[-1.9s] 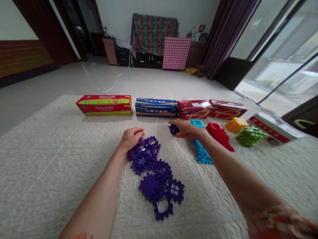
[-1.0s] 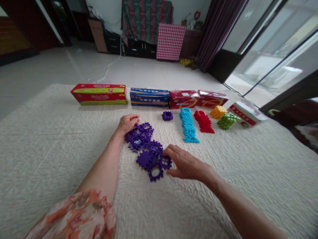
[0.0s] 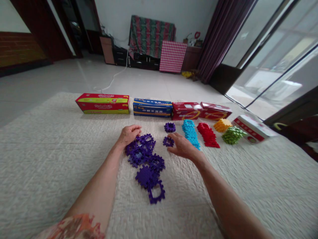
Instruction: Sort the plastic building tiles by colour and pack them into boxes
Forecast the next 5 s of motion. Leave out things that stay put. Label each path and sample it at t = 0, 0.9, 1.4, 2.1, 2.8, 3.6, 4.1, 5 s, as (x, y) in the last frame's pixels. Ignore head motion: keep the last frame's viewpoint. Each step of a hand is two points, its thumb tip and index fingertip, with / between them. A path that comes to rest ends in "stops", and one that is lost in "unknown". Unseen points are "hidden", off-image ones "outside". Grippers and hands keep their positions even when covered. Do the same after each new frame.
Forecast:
purple four-pane window tile: (168, 141) (169, 125) (170, 125) (170, 125) hidden hidden hidden hidden
purple square window tile: (157, 163) (157, 163) (156, 162) (166, 143) (170, 127) (170, 124) stops
left hand: (140, 131)/(142, 128) (140, 131)/(142, 128) (139, 131)/(142, 128) (140, 131)/(142, 128) (140, 131)/(142, 128) (139, 131)/(142, 129) (143, 137)/(147, 133) (141, 133)/(144, 131)
right hand: (169, 147)/(167, 138) (172, 131)/(168, 125) (160, 160)/(161, 160) (172, 145)/(171, 145) (174, 136)/(169, 130) (158, 149)/(150, 146) (158, 149)/(153, 147) (151, 154)/(144, 148)

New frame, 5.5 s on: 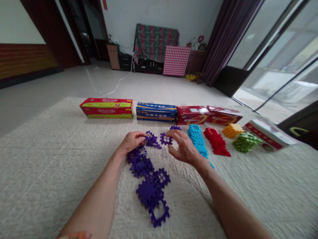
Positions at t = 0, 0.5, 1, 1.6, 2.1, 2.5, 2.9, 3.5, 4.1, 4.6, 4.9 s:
purple four-pane window tile: (166, 139) (175, 129) (175, 129) (175, 129) (175, 129) (175, 129) (175, 129) hidden hidden hidden hidden
purple arch-opening tile: (151, 138) (151, 138) (151, 138) (150, 139) (163, 142) (167, 148) (167, 150) (175, 129) stops
purple open-frame square tile: hidden hidden hidden hidden hidden hidden hidden (143, 165) (141, 164) (143, 153) (163, 138)
left hand: (145, 139)/(147, 136) (144, 139)/(147, 137) (144, 140)/(147, 138) (141, 142)/(146, 141) (137, 135)/(141, 133) (138, 137)/(142, 134) stops
right hand: (171, 146)/(166, 137) (178, 134)/(174, 125) (158, 152)/(154, 150) (152, 145)/(150, 139) (168, 138)/(165, 142) (170, 154)/(166, 144) (171, 155)/(165, 147) (177, 134)/(174, 125) (139, 173)/(137, 157) (147, 159)/(145, 150) (166, 136)/(161, 137)

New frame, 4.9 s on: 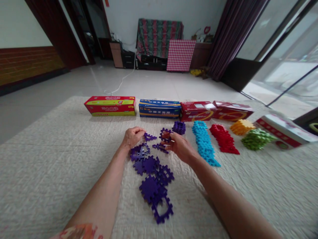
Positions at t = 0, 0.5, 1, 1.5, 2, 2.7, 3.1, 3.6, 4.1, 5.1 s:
purple open-frame square tile: (166, 135) (170, 138) (174, 142) (175, 148) (176, 148) (179, 134) (180, 137) stops
right hand: (169, 133)/(164, 134) (173, 136)/(172, 140) (177, 144)/(176, 143) (182, 154)/(170, 145) (181, 152)/(173, 144) (183, 139)/(177, 131) (185, 134)/(183, 130) (180, 125)/(181, 119) (176, 125)/(180, 119) (182, 136)/(184, 133)

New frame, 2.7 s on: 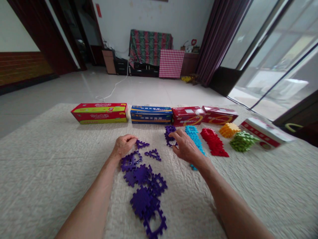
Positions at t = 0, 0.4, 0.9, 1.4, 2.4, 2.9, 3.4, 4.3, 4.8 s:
purple open-frame square tile: (171, 140) (172, 143) (171, 143) (171, 143) (171, 143) (171, 143) (172, 143) (172, 151) (173, 141)
right hand: (175, 145)/(168, 137) (177, 140)/(175, 136) (171, 131)/(172, 124) (168, 130)/(171, 124) (173, 141)/(176, 139) (177, 139)/(177, 137) (175, 140)/(176, 137) (172, 156)/(169, 145) (172, 145)/(174, 135)

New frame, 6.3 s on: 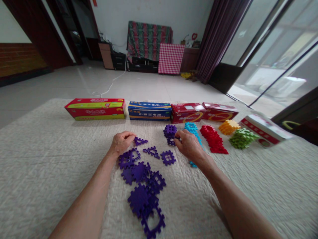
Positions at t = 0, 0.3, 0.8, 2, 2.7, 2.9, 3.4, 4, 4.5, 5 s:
purple four-pane window tile: (168, 157) (168, 157) (168, 157) (169, 156) (164, 153) (167, 148) (172, 137) stops
purple triangular tile: (140, 141) (140, 142) (139, 142) (141, 143) (141, 142) (141, 141) (141, 143) (141, 141) (142, 148) (145, 152)
left hand: (134, 137)/(136, 137) (134, 137)/(136, 137) (134, 136)/(136, 136) (137, 140)/(140, 137) (137, 139)/(140, 137) (137, 139)/(140, 137) (137, 139)/(140, 137) (137, 139)/(140, 137) (137, 144)/(142, 143) (140, 149)/(144, 148)
right hand: (176, 139)/(175, 139) (175, 138)/(174, 135) (177, 141)/(173, 141) (170, 161)/(171, 149) (163, 157)/(164, 148) (164, 154)/(167, 141) (170, 144)/(175, 134) (170, 143)/(176, 133) (155, 158)/(148, 152) (159, 160)/(152, 158)

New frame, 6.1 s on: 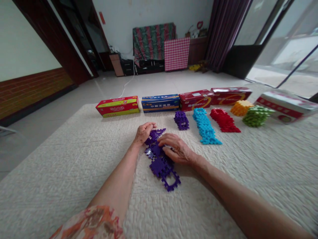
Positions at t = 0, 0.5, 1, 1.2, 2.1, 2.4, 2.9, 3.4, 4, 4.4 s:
purple square cut-out tile: (151, 140) (151, 140) (151, 140) (151, 140) (149, 131) (181, 120) (182, 121) stops
left hand: (152, 125)/(156, 124) (153, 125)/(156, 124) (153, 125)/(156, 125) (153, 126)/(156, 125) (146, 121)/(148, 120) (148, 122)/(149, 121) (149, 122)/(150, 121) (149, 125)/(151, 122) (148, 140)/(153, 136) (148, 140)/(154, 138)
right hand: (165, 148)/(159, 148) (161, 155)/(157, 153) (163, 153)/(159, 150) (164, 150)/(161, 148) (155, 137)/(154, 128) (180, 128)/(184, 117) (179, 128)/(186, 117) (173, 134)/(171, 131) (172, 140)/(167, 138) (171, 141)/(165, 140)

